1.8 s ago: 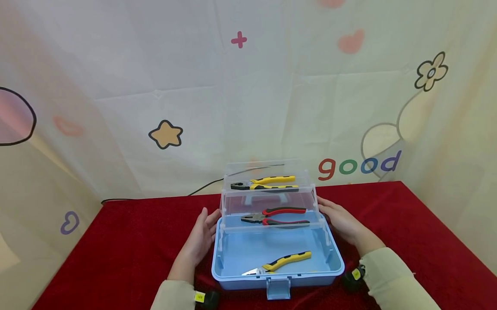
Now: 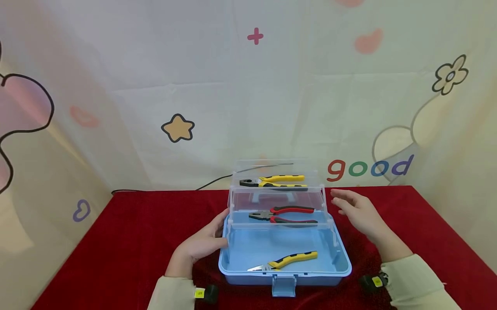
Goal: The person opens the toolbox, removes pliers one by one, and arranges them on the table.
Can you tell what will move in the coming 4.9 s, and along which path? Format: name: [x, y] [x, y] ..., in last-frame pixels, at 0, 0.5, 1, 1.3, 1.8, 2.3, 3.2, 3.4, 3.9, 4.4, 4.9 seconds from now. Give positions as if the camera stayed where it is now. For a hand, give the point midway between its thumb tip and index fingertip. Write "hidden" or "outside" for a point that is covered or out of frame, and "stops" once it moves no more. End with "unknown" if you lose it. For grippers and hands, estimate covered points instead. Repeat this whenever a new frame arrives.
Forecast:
right hand: [330, 191] [323, 178] [310, 172] [305, 170] [300, 174] [300, 177] [297, 168] [296, 167] [285, 179] [283, 185] [280, 184]

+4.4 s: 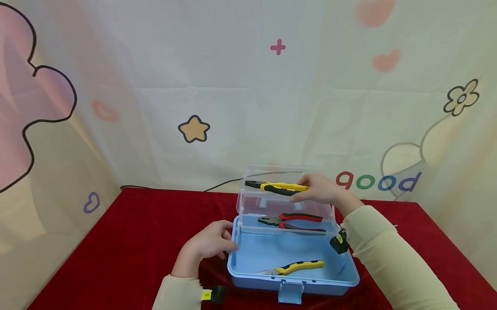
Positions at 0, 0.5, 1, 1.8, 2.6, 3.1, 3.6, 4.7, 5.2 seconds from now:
yellow and black combination pliers: [277, 187] [277, 187] [279, 186] [287, 182] [297, 188] [303, 192] [308, 195] [319, 201] [327, 205]
right hand: [293, 192] [290, 191] [291, 189] [300, 187] [310, 193] [316, 197] [321, 200] [332, 207] [338, 210]

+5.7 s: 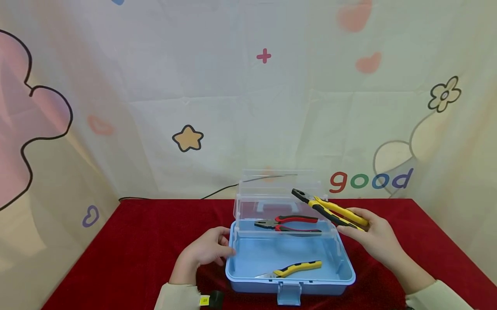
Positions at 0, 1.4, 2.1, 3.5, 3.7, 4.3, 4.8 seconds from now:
yellow and black combination pliers: [327, 209] [354, 216] [368, 220] [379, 224] [379, 224] [381, 227] [383, 229]
right hand: [338, 213] [363, 223] [376, 227] [385, 231] [385, 230] [386, 232] [389, 233]

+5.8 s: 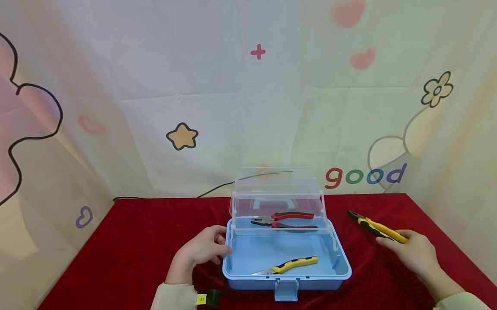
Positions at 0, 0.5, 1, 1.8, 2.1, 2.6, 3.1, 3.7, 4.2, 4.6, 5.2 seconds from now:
yellow and black combination pliers: [374, 226] [371, 227] [368, 231] [368, 237] [368, 239] [369, 240] [368, 241] [367, 239] [370, 244] stops
right hand: [380, 229] [379, 231] [374, 242] unknown

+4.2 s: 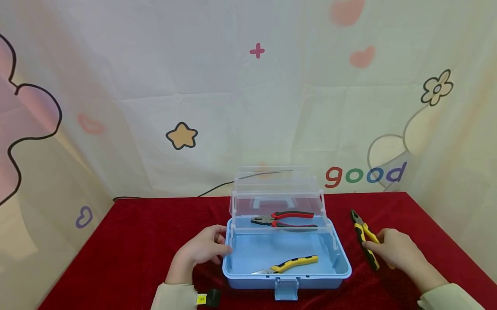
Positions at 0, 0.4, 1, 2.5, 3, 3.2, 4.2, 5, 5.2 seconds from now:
right hand: [365, 240] [360, 231] [353, 226] [327, 215] [314, 213] [310, 213] [299, 216] [289, 213] [290, 214]

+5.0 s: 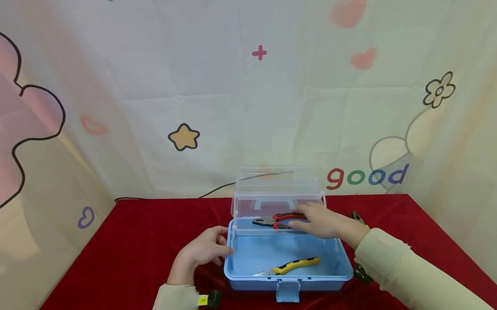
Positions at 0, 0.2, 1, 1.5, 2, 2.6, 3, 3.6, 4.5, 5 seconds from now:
red and black combination pliers: [284, 221] [284, 221] [284, 221] [282, 221] [283, 222] [285, 221] [287, 220] [291, 220] [298, 217] [303, 216]
right hand: [291, 215] [291, 215] [296, 211] [290, 217] [292, 224] [294, 222] [295, 220] [300, 219] [307, 217] [312, 216]

